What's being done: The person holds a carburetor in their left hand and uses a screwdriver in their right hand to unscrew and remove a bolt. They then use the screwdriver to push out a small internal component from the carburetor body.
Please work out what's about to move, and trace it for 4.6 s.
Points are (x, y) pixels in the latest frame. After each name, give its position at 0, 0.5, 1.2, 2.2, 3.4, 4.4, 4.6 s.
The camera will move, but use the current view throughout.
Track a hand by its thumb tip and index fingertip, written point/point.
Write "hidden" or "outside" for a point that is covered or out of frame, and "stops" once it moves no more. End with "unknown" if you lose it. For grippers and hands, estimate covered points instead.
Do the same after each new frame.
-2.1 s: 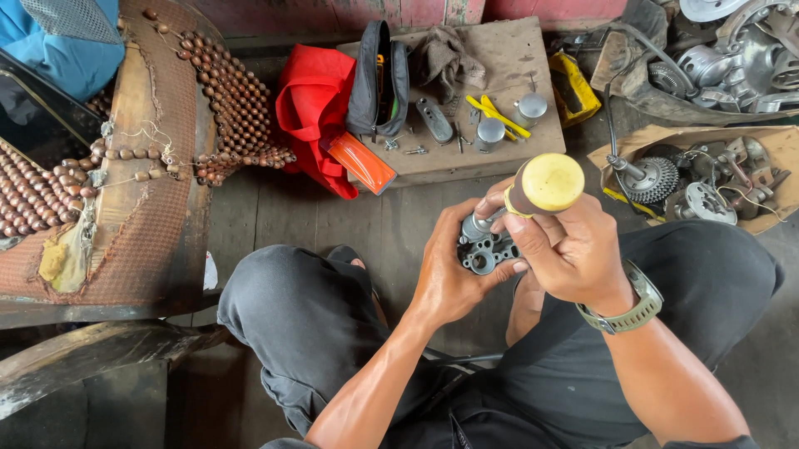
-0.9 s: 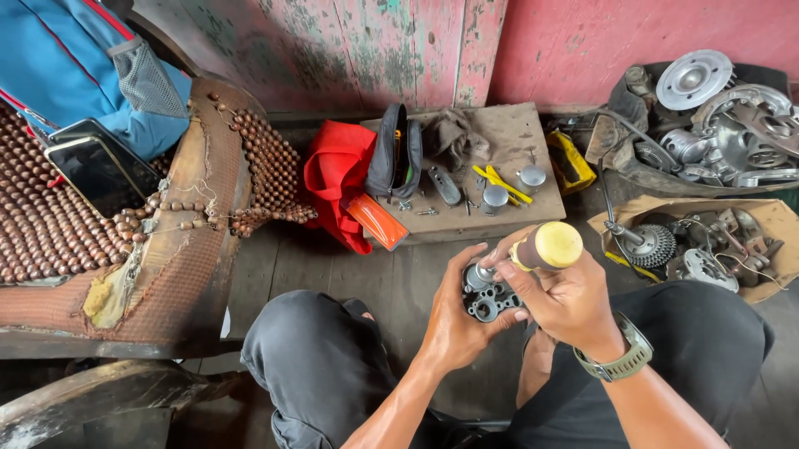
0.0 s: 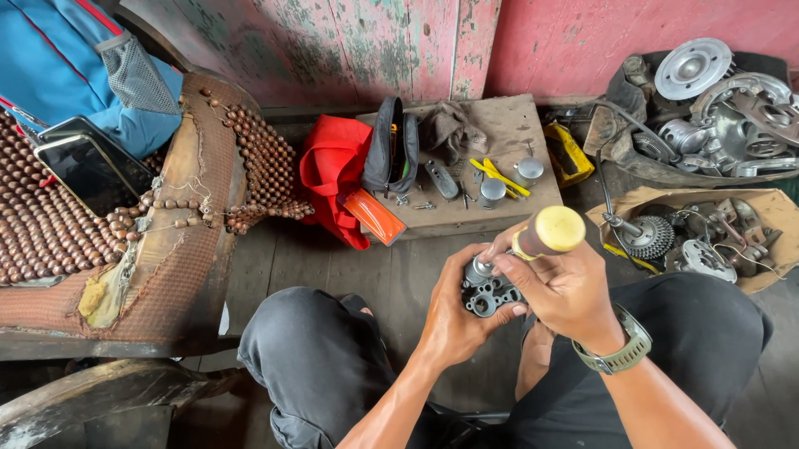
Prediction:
screwdriver with yellow and brown handle: (537, 238) (545, 242) (542, 236) (483, 245) (479, 254) (481, 247) (486, 242)
left hand: (528, 312)/(487, 246) (523, 309)/(485, 245) (522, 311)/(485, 246) (513, 301)/(483, 249) (521, 307)/(486, 251) (515, 301)/(481, 247) (512, 300)/(481, 255)
right hand: (499, 257)/(499, 244) (503, 255)/(493, 246) (510, 254)/(494, 240) (481, 265)/(512, 273) (484, 266)/(486, 260) (475, 275)/(480, 247) (482, 271)/(489, 246)

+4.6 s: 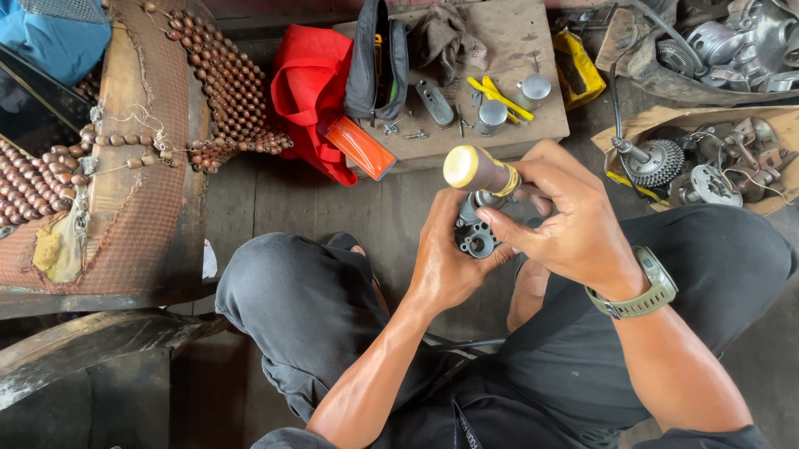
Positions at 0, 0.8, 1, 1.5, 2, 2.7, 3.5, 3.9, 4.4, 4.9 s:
grey metal carburetor body: (478, 229) (481, 226) (475, 230) (477, 227) (477, 229) (477, 221) (363, 206) (347, 206) (358, 210) (364, 211)
screwdriver with yellow and brown handle: (491, 176) (497, 179) (479, 198) (461, 212) (484, 188) (520, 115) (441, 114) (426, 123) (432, 119) (443, 96)
small round metal cap: (483, 200) (475, 200) (474, 197) (472, 190) (482, 177) (495, 160) (450, 150) (434, 141) (436, 141) (441, 138)
left hand: (517, 242)/(483, 191) (520, 241)/(480, 183) (517, 236)/(482, 175) (510, 241)/(469, 166) (519, 244)/(474, 168) (519, 244)/(467, 165) (404, 207)/(340, 162) (383, 206)/(331, 173) (395, 213)/(343, 175) (403, 215)/(350, 172)
right hand: (485, 211)/(494, 181) (497, 202)/(507, 167) (493, 210)/(491, 182) (489, 213)/(483, 186) (498, 202)/(491, 175) (508, 151)/(506, 162) (458, 146)/(462, 147) (438, 138)/(444, 136) (442, 137)/(450, 135) (453, 120)/(458, 122)

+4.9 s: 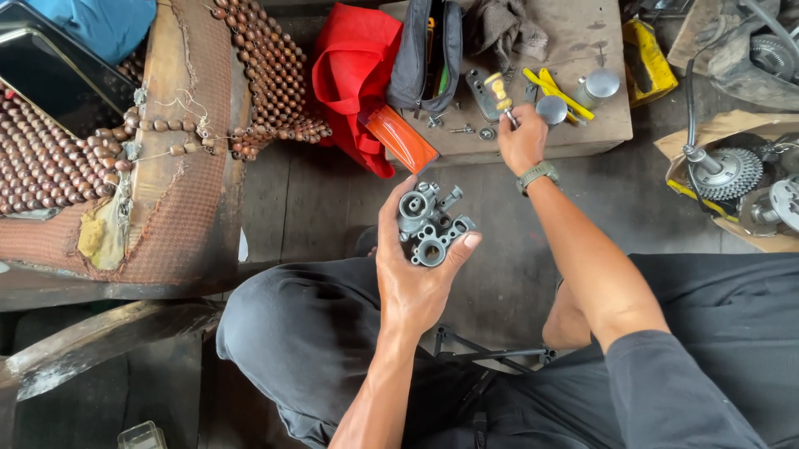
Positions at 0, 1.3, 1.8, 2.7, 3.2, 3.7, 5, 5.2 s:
grey metal carburetor body: (429, 224) (545, 265) (557, 273) (557, 273) (554, 269) (555, 271) (532, 259) (532, 258)
screwdriver with yellow and brown handle: (497, 89) (752, 168) (779, 217) (749, 244) (730, 231) (724, 243) (692, 238) (678, 235)
left hand: (476, 235)/(414, 179) (585, 297)/(545, 223) (599, 308)/(561, 229) (602, 310)/(561, 230) (598, 303)/(553, 225) (596, 305)/(555, 231) (579, 288)/(528, 216) (579, 289)/(529, 215)
right hand: (505, 115)/(510, 118) (739, 211)/(716, 151) (707, 231)/(752, 206) (705, 269)/(735, 216) (671, 246)/(662, 213) (656, 233)/(669, 232) (635, 242)/(624, 214) (618, 240)/(599, 198)

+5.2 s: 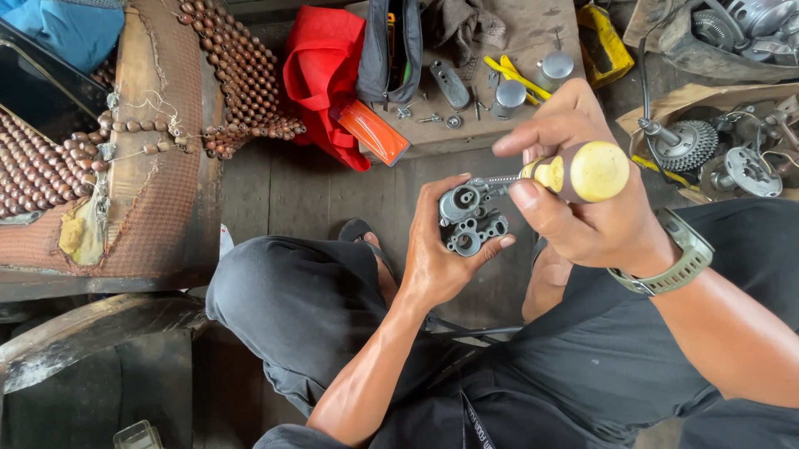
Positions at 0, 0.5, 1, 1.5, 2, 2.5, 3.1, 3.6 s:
screwdriver with yellow and brown handle: (568, 172) (545, 165) (529, 148) (525, 162) (523, 159) (522, 167) (533, 168) (520, 152)
right hand: (519, 182)/(503, 147) (506, 200)/(557, 139) (511, 186)/(513, 126) (488, 177)/(494, 161) (487, 183)/(495, 164) (483, 189)/(502, 159) (483, 194)/(511, 165) (493, 180)/(497, 179)

